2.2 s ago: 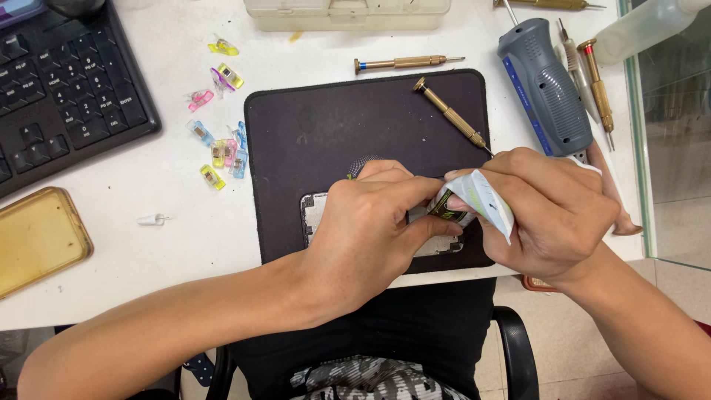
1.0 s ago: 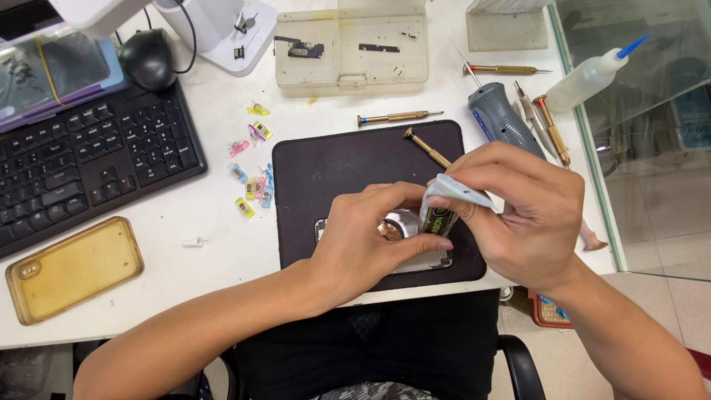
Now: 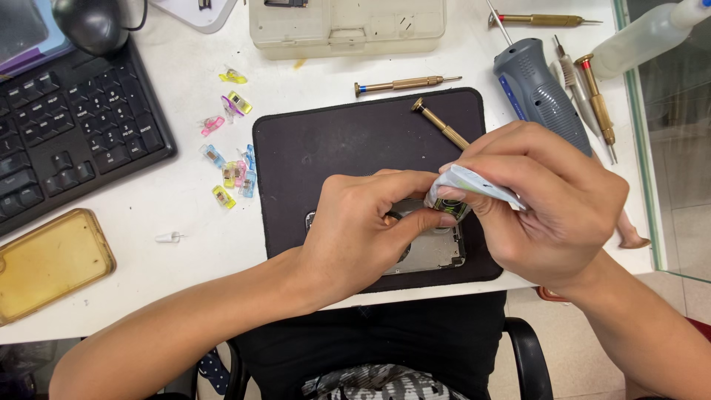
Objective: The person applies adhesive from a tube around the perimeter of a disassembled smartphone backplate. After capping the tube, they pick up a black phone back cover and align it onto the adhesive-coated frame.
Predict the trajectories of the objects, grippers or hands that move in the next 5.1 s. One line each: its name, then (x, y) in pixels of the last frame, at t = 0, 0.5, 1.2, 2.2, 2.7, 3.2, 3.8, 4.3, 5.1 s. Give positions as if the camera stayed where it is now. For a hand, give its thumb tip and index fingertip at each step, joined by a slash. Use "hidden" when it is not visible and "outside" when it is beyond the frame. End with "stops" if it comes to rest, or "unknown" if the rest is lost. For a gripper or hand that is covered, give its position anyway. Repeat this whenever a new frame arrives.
white adhesive tube with black and green label: (463, 190) (462, 182) (460, 184) (464, 230) (462, 230) (455, 197) (449, 171) (450, 185) (446, 231)
left hand: (448, 219)/(449, 182) (447, 208)/(447, 170) (439, 209)/(440, 179) (448, 249)/(450, 218) (448, 250)/(449, 216) (442, 214)/(444, 186) (429, 193)/(433, 165) (427, 210)/(430, 181) (435, 249)/(439, 216)
right hand: (450, 174)/(458, 162) (440, 171)/(458, 152) (436, 167)/(452, 151) (443, 215)/(458, 202) (440, 218)/(456, 205) (437, 182)/(452, 168) (427, 154)/(443, 144) (427, 171)/(445, 156) (426, 221)/(441, 209)

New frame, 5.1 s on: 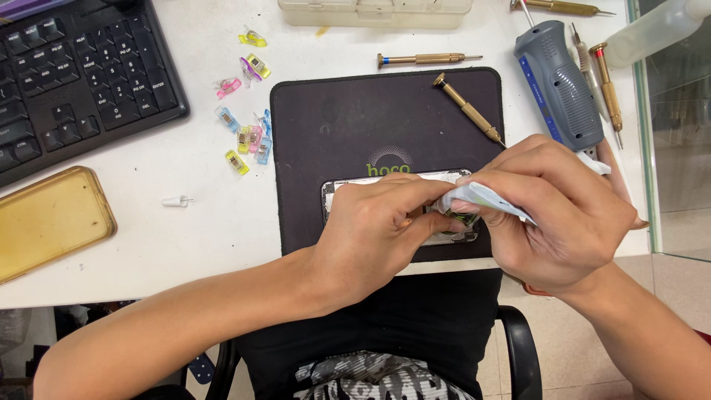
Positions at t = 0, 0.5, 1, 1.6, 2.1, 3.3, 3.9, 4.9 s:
white adhesive tube with black and green label: (472, 201) (473, 195) (464, 159) (484, 156) (493, 152) (432, 187) (450, 187) (497, 182)
left hand: (456, 220)/(464, 187) (454, 218)/(459, 185) (448, 181)/(449, 150) (447, 190)/(457, 145) (431, 210)/(442, 137) (400, 197)/(401, 166) (412, 192)/(418, 164) (457, 197)/(460, 170)
right hand: (454, 189)/(471, 176) (454, 181)/(469, 167) (448, 143)/(462, 128) (444, 194)/(460, 132) (448, 170)/(470, 138) (386, 194)/(402, 165) (406, 185)/(421, 158) (452, 174)/(474, 153)

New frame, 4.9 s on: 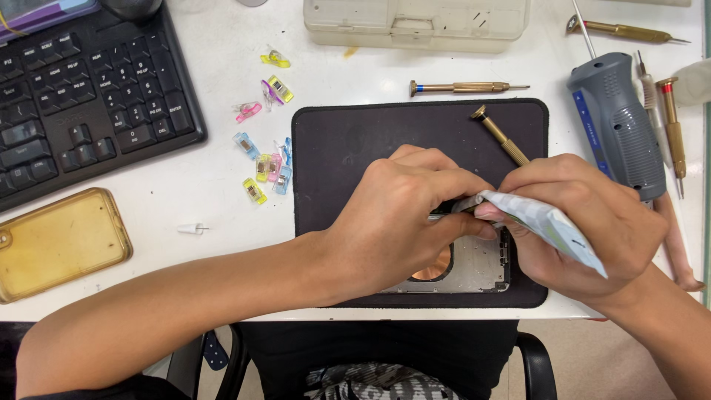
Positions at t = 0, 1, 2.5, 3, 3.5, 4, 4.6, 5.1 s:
white adhesive tube with black and green label: (533, 221) (479, 216) (474, 218) (463, 227) (460, 237) (458, 242) (457, 253) (461, 257)
left hand: (486, 231)/(492, 202) (437, 219)/(443, 193) (433, 232)/(435, 203) (424, 237)/(427, 207) (421, 245)/(424, 215) (418, 250)/(424, 218) (416, 257)/(421, 229) (416, 263)/(422, 233)
right hand: (482, 204)/(510, 187) (427, 210)/(447, 192) (430, 211)/(445, 195) (416, 220)/(431, 205) (409, 232)/(428, 217) (409, 237)/(425, 221) (407, 246)/(425, 229) (408, 253)/(426, 235)

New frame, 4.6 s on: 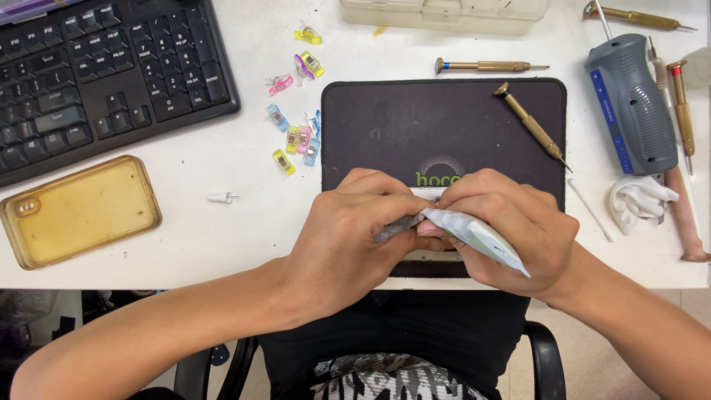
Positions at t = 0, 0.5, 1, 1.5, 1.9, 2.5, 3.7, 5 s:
white adhesive tube with black and green label: (471, 234) (474, 239) (473, 247) (484, 255) (488, 250) (510, 257) (540, 251) (502, 205)
left hand: (429, 241)/(435, 212) (429, 246)/(437, 216) (434, 255)/(442, 230) (441, 261)/(449, 235) (446, 255)/(454, 230) (462, 258)/(469, 231) (493, 258)/(498, 229) (323, 238)/(315, 207)
right hand: (422, 229)/(441, 211) (422, 237)/(442, 217) (420, 245)/(442, 225) (434, 247)/(455, 228) (434, 247)/(459, 227) (458, 248)/(481, 230) (480, 244)/(511, 226) (450, 201)/(482, 184)

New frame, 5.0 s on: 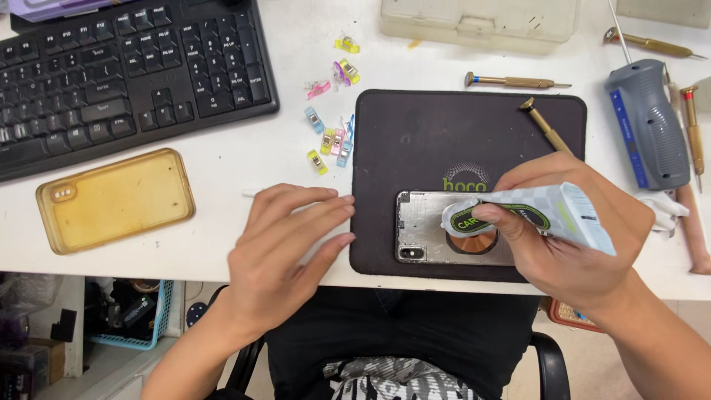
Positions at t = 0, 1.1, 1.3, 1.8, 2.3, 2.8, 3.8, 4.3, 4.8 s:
white adhesive tube with black and green label: (528, 214) (684, 127) outside (534, 252) (552, 181) (536, 186) (566, 196) (558, 202) (551, 209)
left hand: (350, 236)/(346, 206) (329, 219)/(333, 202) (320, 222)/(319, 203) (381, 299)/(341, 211) (526, 205)/(542, 158) (502, 201)/(515, 172) (544, 194)/(557, 168) (529, 199)/(541, 174) (530, 209)/(545, 180)
right hand: (476, 207)/(508, 193) (698, 118)/(641, 130) outside (540, 254)/(541, 226) (522, 181)/(543, 161) (506, 188)/(523, 166) (537, 190)/(550, 171) (530, 197)/(546, 177) (529, 203)/(540, 186)

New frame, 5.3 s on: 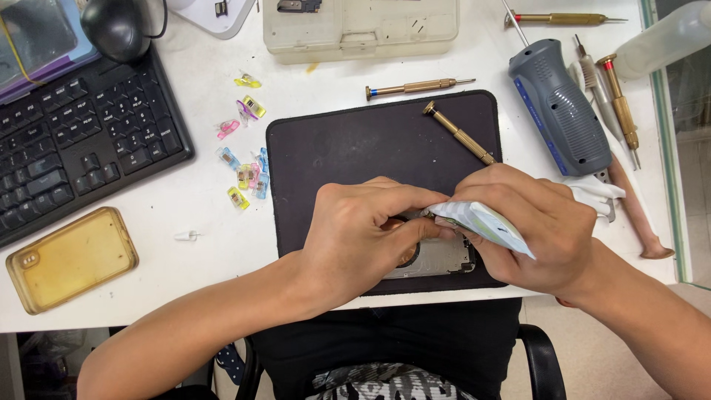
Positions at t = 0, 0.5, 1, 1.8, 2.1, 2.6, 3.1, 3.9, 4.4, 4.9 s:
white adhesive tube with black and green label: (474, 223) (475, 231) (475, 226) (478, 238) (478, 230) (481, 201) (613, 116) (342, 197) (210, 301) (208, 327)
left hand: (442, 222)/(450, 199) (443, 234)/(450, 204) (440, 225)/(447, 200) (448, 245)/(450, 217) (450, 234)/(455, 206) (449, 212)/(453, 193) (331, 251)/(319, 190) (318, 208)/(332, 155) (149, 290)/(211, 234) (156, 335)/(224, 288)
right hand: (453, 215)/(452, 199) (455, 226)/(451, 209) (454, 216)/(456, 200) (458, 232)/(455, 216) (459, 222)/(459, 209) (459, 191)/(464, 178) (629, 93)/(588, 114) (503, 239)/(473, 213) (591, 220)/(597, 194) (610, 227)/(621, 197)

